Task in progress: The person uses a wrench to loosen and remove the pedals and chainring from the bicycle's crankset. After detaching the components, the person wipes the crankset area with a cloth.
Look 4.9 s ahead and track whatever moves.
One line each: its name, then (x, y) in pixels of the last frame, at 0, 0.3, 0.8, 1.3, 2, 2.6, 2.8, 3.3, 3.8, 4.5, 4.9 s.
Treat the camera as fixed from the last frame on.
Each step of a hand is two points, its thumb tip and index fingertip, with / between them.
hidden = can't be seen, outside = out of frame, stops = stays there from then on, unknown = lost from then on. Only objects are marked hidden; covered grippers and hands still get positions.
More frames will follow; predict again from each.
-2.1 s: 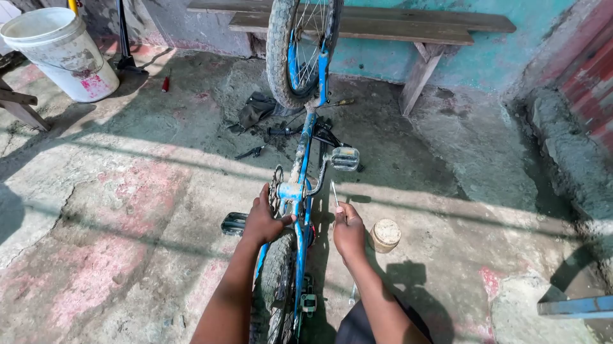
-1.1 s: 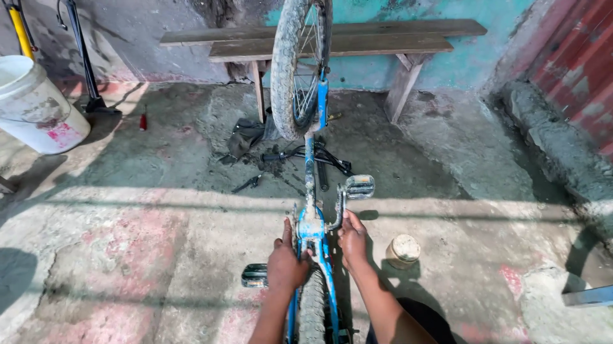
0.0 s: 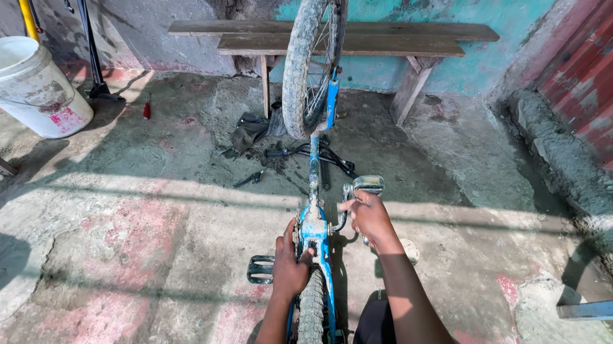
silver open-ended wrench: (356, 212) (359, 206) (359, 206) (356, 208) (351, 210) (357, 211) (357, 212) (358, 219) (355, 218) (359, 275) (384, 289)
gray bicycle pedal: (369, 184) (369, 184) (369, 184) (369, 184) (369, 184) (369, 184) (369, 184) (369, 184) (369, 184) (380, 248) (374, 262)
metal bicycle crank: (344, 210) (344, 210) (348, 206) (348, 202) (342, 203) (347, 202) (346, 200) (346, 206) (346, 209) (346, 231) (341, 241)
left hand: (310, 252)/(294, 220) (309, 250)/(291, 218) (358, 181)/(340, 185) (365, 187)/(361, 198) (356, 193)/(358, 196) (360, 191)/(363, 190) (358, 190)/(357, 195) (361, 198)/(363, 202) (357, 197)/(360, 202) (355, 234)/(361, 228) (348, 250)/(357, 243)
right hand: (357, 208)/(351, 191) (362, 230)/(363, 224) (361, 220)/(363, 220) (350, 218)/(359, 219) (341, 218)/(352, 231) (347, 219)/(360, 215) (348, 218)/(350, 229) (355, 228)/(356, 228) (357, 222)/(352, 221) (365, 295)/(347, 298) (408, 293)/(399, 290)

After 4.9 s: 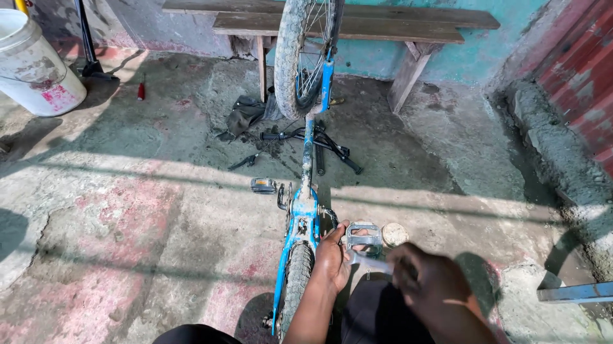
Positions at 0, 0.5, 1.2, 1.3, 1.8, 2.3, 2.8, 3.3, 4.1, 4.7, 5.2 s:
silver open-ended wrench: (372, 263) (356, 223) (354, 227) (354, 228) (352, 230) (352, 224) (355, 219) (356, 217) hidden hidden hidden
gray bicycle pedal: (364, 239) (366, 245) (363, 253) (364, 249) (366, 250) (361, 248) stops
left hand: (340, 228)/(349, 221) (340, 225)/(353, 220) (335, 220)/(348, 222) (339, 218)/(345, 221) (344, 224)/(348, 220) (361, 223)/(339, 223) (363, 219)/(347, 231) (351, 223)/(342, 230) (350, 228)/(339, 239) (343, 229)/(347, 237) (344, 225)/(344, 242)
right hand: (395, 266)/(386, 264) (370, 202)/(362, 201) (350, 222)/(353, 220) (344, 209)/(351, 212) (359, 201)/(361, 201) (353, 190)/(355, 183) (344, 163)/(354, 185) (408, 219)/(403, 229) (341, 227)/(335, 234) (387, 242)/(382, 243) (340, 290)/(336, 259)

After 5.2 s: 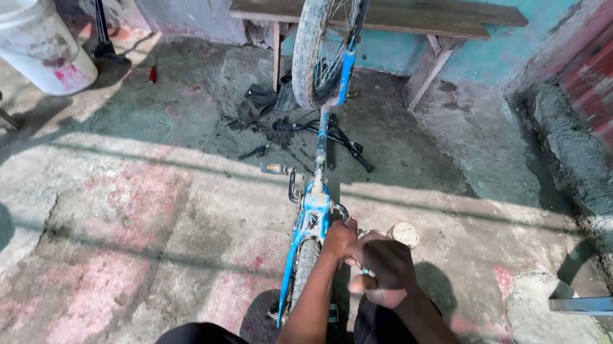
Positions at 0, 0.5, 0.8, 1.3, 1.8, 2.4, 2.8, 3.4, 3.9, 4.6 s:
silver open-ended wrench: hidden (345, 264) (364, 266) (359, 228) (362, 253) (349, 257) (349, 267) (348, 274) (347, 280) hidden
metal bicycle crank: (344, 214) (341, 211) (343, 211) (344, 208) (342, 209) (337, 210) (333, 206) (337, 209) stops
left hand: (352, 220)/(350, 237) (350, 214)/(349, 229) (353, 216)/(357, 235) (350, 215)/(350, 229) (352, 216)/(365, 216) (350, 213)/(348, 216) (342, 202)/(345, 221) (339, 202)/(347, 219) (340, 202)/(350, 217) (344, 207)/(352, 220)
right hand: (349, 284)/(346, 253) (347, 252)/(340, 272) (372, 295)/(367, 281) (359, 196)/(351, 199) (364, 270)/(344, 292) (347, 273)/(335, 289) (348, 283)/(346, 276) (344, 254)/(348, 243) (338, 311)/(335, 312) (347, 273)/(347, 279)

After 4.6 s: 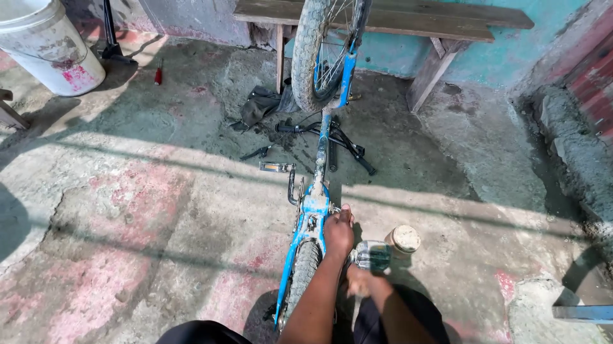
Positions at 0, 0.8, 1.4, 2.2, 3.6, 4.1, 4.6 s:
metal bicycle crank: (338, 214) (341, 225) stops
left hand: (344, 209)/(352, 223) (339, 216)/(352, 220) (349, 251)/(354, 241) (353, 247)/(352, 256) unknown
right hand: (348, 276)/(347, 282) (380, 251)/(377, 238) (391, 244)/(376, 241) (373, 246)/(373, 229) (374, 262)/(382, 230) (377, 242)/(379, 234) (372, 237)/(373, 229)

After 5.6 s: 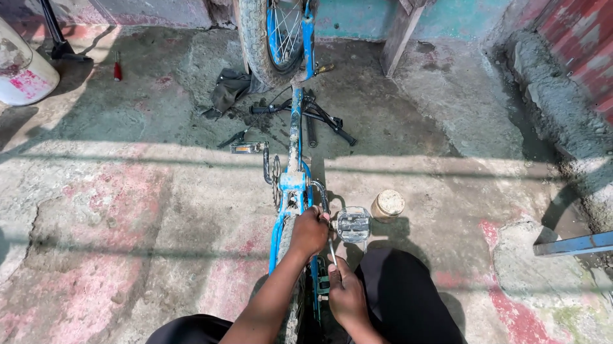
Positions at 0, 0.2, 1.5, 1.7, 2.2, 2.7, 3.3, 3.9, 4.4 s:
silver open-ended wrench: (333, 255) (336, 248) (341, 210) (348, 227) (367, 275) (383, 259) (402, 242) (384, 191) (382, 194)
left hand: (324, 218)/(326, 217) (325, 218)/(327, 217) (330, 219)/(329, 222) (331, 215)/(328, 220) (329, 216)/(328, 222) (331, 217)/(331, 225) (336, 216)/(335, 211) (335, 218)/(330, 223) (335, 214)/(344, 219)
right hand: (334, 267)/(332, 258) (339, 263)/(335, 253) (352, 192)/(351, 191) (357, 194)/(344, 200) (352, 251)/(360, 245) (341, 223)/(339, 235) (388, 249)/(382, 271) (385, 199)/(361, 212) (373, 208)/(366, 208)

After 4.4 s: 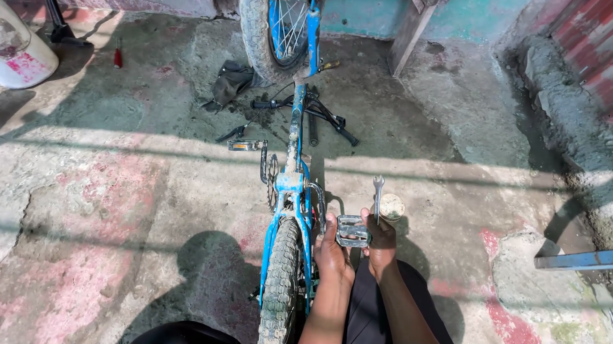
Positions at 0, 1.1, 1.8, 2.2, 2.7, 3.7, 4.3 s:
silver open-ended wrench: (377, 204) (366, 203) (365, 204) (360, 203) (351, 210) (336, 236) (336, 236)
left hand: (328, 220)/(337, 225) (328, 225)/(336, 234) (329, 229)/(333, 222) (329, 226)/(333, 235) (303, 171)/(304, 174) (276, 180)/(269, 169) (276, 180)/(268, 172)
right hand: (368, 216)/(361, 215) (369, 214)/(355, 219) (373, 217)/(365, 228) (367, 220)/(368, 236) (337, 218)/(342, 222) (312, 166)/(316, 161) (307, 160)/(309, 147)

